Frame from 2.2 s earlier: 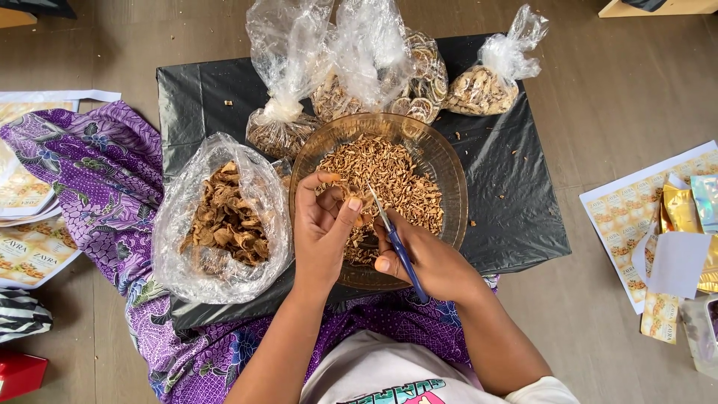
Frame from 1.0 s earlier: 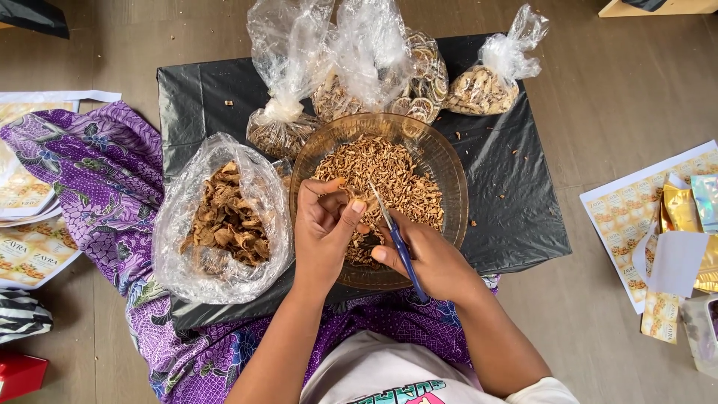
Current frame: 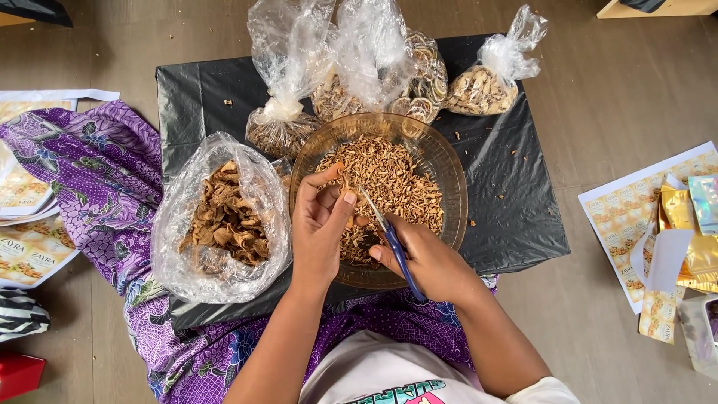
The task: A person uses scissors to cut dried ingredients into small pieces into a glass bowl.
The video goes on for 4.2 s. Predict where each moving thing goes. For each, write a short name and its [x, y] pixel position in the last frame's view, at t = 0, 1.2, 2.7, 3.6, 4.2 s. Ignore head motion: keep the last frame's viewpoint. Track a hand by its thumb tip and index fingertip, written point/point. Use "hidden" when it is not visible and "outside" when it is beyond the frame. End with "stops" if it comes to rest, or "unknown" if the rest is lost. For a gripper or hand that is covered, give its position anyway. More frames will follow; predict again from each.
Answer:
left hand: [350, 194]/[341, 168] [351, 199]/[351, 170] [358, 200]/[351, 189] [354, 196]/[352, 185] [349, 190]/[354, 181]

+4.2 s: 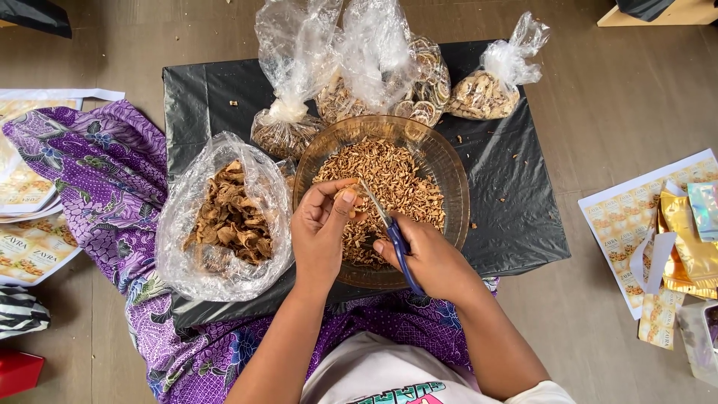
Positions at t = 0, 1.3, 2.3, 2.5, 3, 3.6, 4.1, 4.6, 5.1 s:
dried brown slice: [356, 191] [351, 187] [372, 201] [366, 198] [360, 195] stops
left hand: [352, 191]/[356, 182] [342, 189]/[346, 181] [377, 208]/[366, 208] [371, 205]/[360, 202] [358, 197]/[352, 194] [360, 198]/[358, 197] [354, 194]/[359, 190] [361, 201]/[361, 199] [357, 194]/[359, 196]
right hand: [379, 245]/[385, 226] [366, 265]/[385, 225] [369, 247]/[388, 217] [374, 239]/[388, 225] [372, 248]/[385, 222] [376, 244]/[389, 224] [384, 243]/[388, 250] [369, 252]/[391, 213] [378, 245]/[388, 221]

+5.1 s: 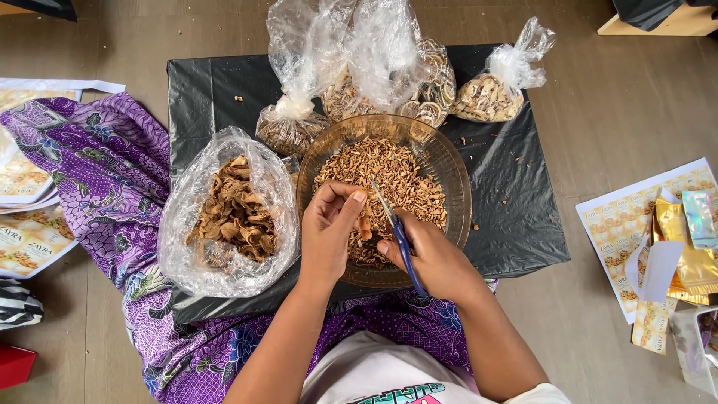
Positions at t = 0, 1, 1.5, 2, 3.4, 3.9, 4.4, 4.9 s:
left hand: [361, 193]/[364, 195] [358, 191]/[362, 184] [362, 196]/[366, 188] [364, 200]/[366, 195] [363, 193]/[366, 191] [368, 199]/[370, 198] [357, 198]/[360, 199] [343, 193]/[347, 188]
right hand: [381, 244]/[391, 221] [376, 248]/[390, 221] [394, 251]/[402, 259] [374, 267]/[390, 228] [380, 249]/[392, 220] [369, 268]/[389, 217] [383, 254]/[386, 223] [366, 264]/[381, 218]

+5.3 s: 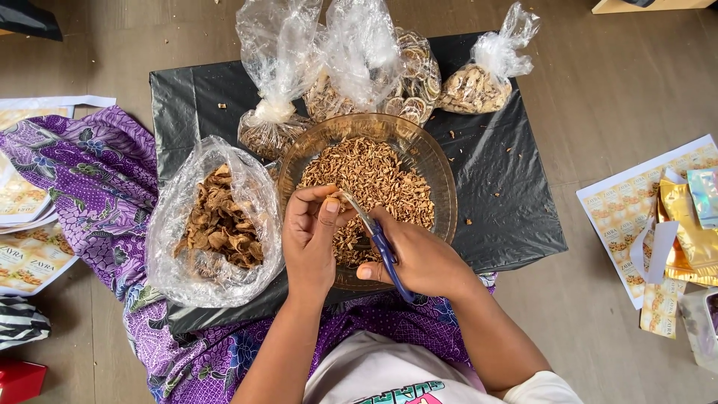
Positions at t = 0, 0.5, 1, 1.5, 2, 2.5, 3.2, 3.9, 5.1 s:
left hand: [331, 198]/[332, 188] [352, 208]/[348, 199] [347, 203]/[345, 197] [347, 201]/[346, 197] [340, 198]/[344, 196] [338, 196]/[342, 194] [329, 190]/[333, 178] [341, 201]/[330, 181] [333, 206]/[322, 187]
right hand: [356, 274]/[368, 223] [356, 266]/[375, 215] [361, 248]/[376, 218] [362, 249]/[377, 212] [368, 246]/[378, 215] [357, 241]/[377, 215] [356, 258]/[371, 221] stops

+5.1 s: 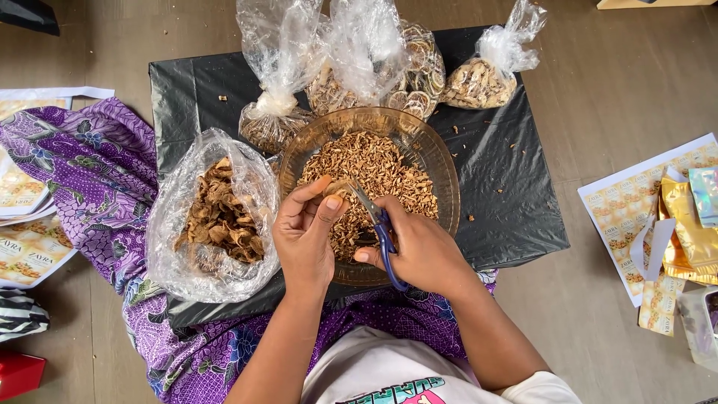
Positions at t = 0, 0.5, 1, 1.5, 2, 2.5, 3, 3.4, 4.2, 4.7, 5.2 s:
dried brown slice: [339, 189] [341, 191] [334, 189] [335, 189] [344, 197] [341, 194] [339, 194] [334, 189] [327, 180] [333, 173] [339, 177]
left hand: [336, 201]/[325, 183] [341, 198]/[331, 178] [328, 194]/[324, 178] [330, 193]/[323, 177] [341, 202]/[332, 197] [335, 199]/[326, 194] [337, 197]/[329, 194] [327, 193]/[328, 179] [319, 183]/[326, 166] [323, 178]/[330, 164] [331, 180]/[335, 167]
right hand: [359, 256]/[376, 213] [355, 254]/[377, 211] [364, 239]/[381, 216] [356, 258]/[375, 218] [357, 244]/[380, 216] [362, 242]/[380, 218] [362, 239]/[379, 219] [361, 241]/[379, 220] [360, 243]/[375, 219] [359, 239]/[378, 213] [360, 236]/[380, 209]

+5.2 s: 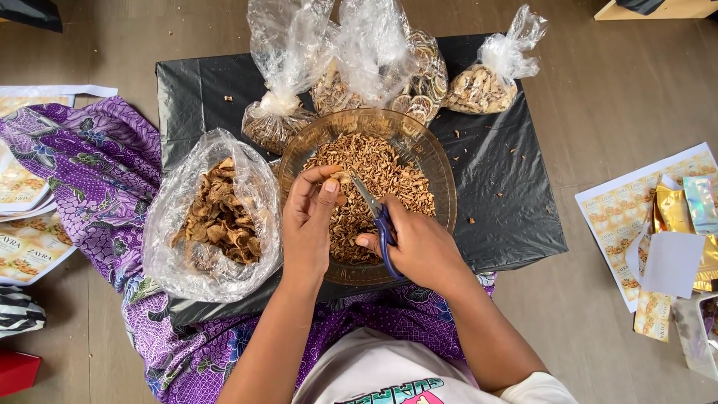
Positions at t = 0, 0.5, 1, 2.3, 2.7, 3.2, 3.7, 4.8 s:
dried brown slice: [341, 178] [347, 179] [352, 188] [353, 190] [352, 193] [353, 191] [361, 195] [349, 192]
left hand: [333, 181]/[337, 169] [339, 185]/[341, 174] [351, 193]/[348, 183] [352, 196]/[351, 184] [353, 196]/[355, 186] [352, 194]/[353, 187] [358, 198]/[358, 195] [350, 193]/[344, 184]
right hand: [361, 238]/[381, 211] [363, 244]/[380, 212] [363, 239]/[383, 206] [362, 250]/[379, 212] [358, 254]/[378, 212] [363, 239]/[380, 213] [365, 251]/[382, 213] [357, 255]/[379, 214]

